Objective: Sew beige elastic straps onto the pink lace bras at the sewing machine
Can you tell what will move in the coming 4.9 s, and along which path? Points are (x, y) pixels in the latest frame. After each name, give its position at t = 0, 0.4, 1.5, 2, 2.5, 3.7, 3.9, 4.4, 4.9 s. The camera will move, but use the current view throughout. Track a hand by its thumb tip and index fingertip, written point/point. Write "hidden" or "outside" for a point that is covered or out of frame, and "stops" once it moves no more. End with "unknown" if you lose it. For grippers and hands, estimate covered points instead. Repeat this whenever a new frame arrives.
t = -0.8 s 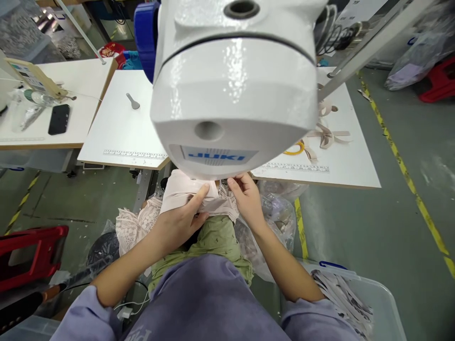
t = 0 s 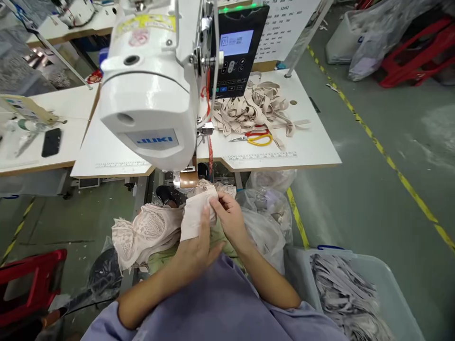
pink lace bra piece: (200, 208) (207, 208) (201, 229) (284, 246) (220, 198) (212, 195) stops
pink lace bra piece: (144, 230) (144, 230) (144, 230) (144, 230) (144, 230) (198, 271) (223, 240) (206, 225) (205, 232)
left hand: (222, 242)/(209, 210) (207, 246)/(211, 224) (185, 229)/(187, 235) (192, 227)/(194, 221) (190, 211)/(192, 209) (193, 231)/(195, 232) (205, 209)/(203, 217) (199, 212)/(197, 220) (196, 213)/(197, 209)
right hand: (210, 198)/(207, 198) (216, 206)/(211, 207) (204, 230)/(207, 234) unknown

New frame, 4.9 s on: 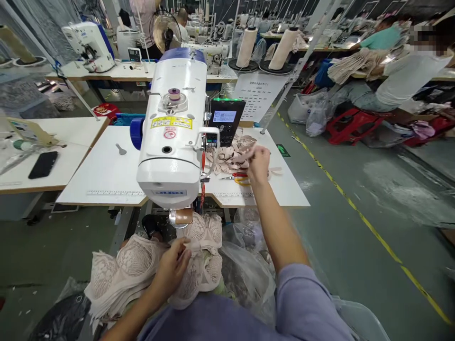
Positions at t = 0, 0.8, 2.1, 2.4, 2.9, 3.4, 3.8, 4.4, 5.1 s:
pink lace bra piece: (197, 272) (195, 270) (185, 244) (184, 245) (184, 241) (185, 241) (191, 235) stops
beige elastic strap: (249, 154) (207, 236) (187, 218) (189, 218) hidden hidden hidden (185, 215) (186, 212)
left hand: (189, 249)/(191, 244) (199, 258)/(200, 271) (181, 231)/(190, 224) (180, 221)/(189, 216) (182, 220)/(190, 217) (181, 220)/(189, 216) (176, 224)/(182, 220) (180, 228)/(185, 226) (176, 225)/(181, 216)
right hand: (253, 144)/(243, 151) (209, 217)/(208, 223) (190, 197)/(190, 192) (191, 198)/(192, 200) unknown

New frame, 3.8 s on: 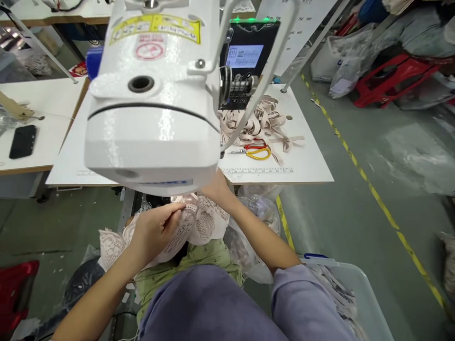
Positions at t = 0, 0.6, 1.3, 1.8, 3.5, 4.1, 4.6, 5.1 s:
left hand: (177, 211)/(183, 206) (181, 216)/(187, 212) (177, 213)/(181, 201) (177, 218)/(184, 206) (175, 206)/(182, 207) (176, 207)/(176, 218) (168, 204)/(173, 201) (170, 203)/(171, 202)
right hand: (189, 173)/(187, 172) (190, 174)/(187, 170) (193, 176)/(191, 177) (193, 179)/(194, 183) unknown

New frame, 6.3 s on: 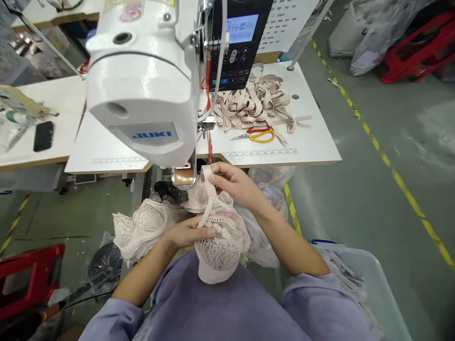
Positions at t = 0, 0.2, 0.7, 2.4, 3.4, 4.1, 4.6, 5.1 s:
pink lace bra piece: (220, 242) (223, 249) (220, 253) (202, 208) (190, 228) (195, 231) (189, 231) (192, 222)
beige elastic strap: (210, 190) (214, 195) (208, 197) (226, 195) (193, 213) (185, 218) (186, 214) (191, 206)
left hand: (216, 234)/(230, 221) (218, 243)/(236, 227) (214, 249)/(234, 236) (172, 200)/(176, 198) (182, 217)/(188, 215) (183, 216)/(182, 220) (185, 211)/(187, 216) (184, 212)/(187, 211)
right hand: (208, 177)/(211, 181) (210, 183)/(211, 186) (205, 187)/(208, 190) (231, 192)/(233, 192) (195, 221)/(195, 222) (188, 224)/(186, 230) (189, 221)/(182, 220) (196, 202)/(195, 206)

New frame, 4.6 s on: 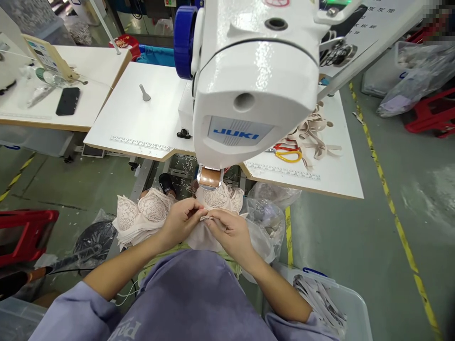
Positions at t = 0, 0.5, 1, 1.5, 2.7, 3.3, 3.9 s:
pink lace bra piece: (206, 231) (212, 223) (211, 227) (211, 226) (213, 203) (223, 196) (225, 193)
beige elastic strap: (205, 213) (213, 206) (212, 212) (212, 209) (210, 180) hidden hidden
left hand: (205, 209)/(204, 215) (206, 211)/(209, 211) (206, 212)/(209, 214) (208, 209)/(207, 212) (189, 181)/(205, 183) (201, 185)/(209, 177) (198, 185)/(207, 180)
right hand: (208, 221)/(200, 218) (219, 204)/(216, 207) (214, 216)/(212, 221) (214, 213)/(210, 215) (216, 184)/(211, 178) unknown

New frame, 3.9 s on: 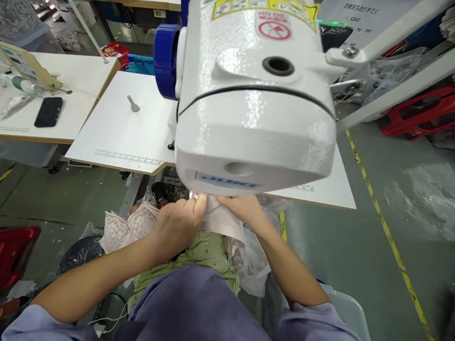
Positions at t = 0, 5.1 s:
right hand: (218, 193)/(213, 194) (261, 266)/(264, 245)

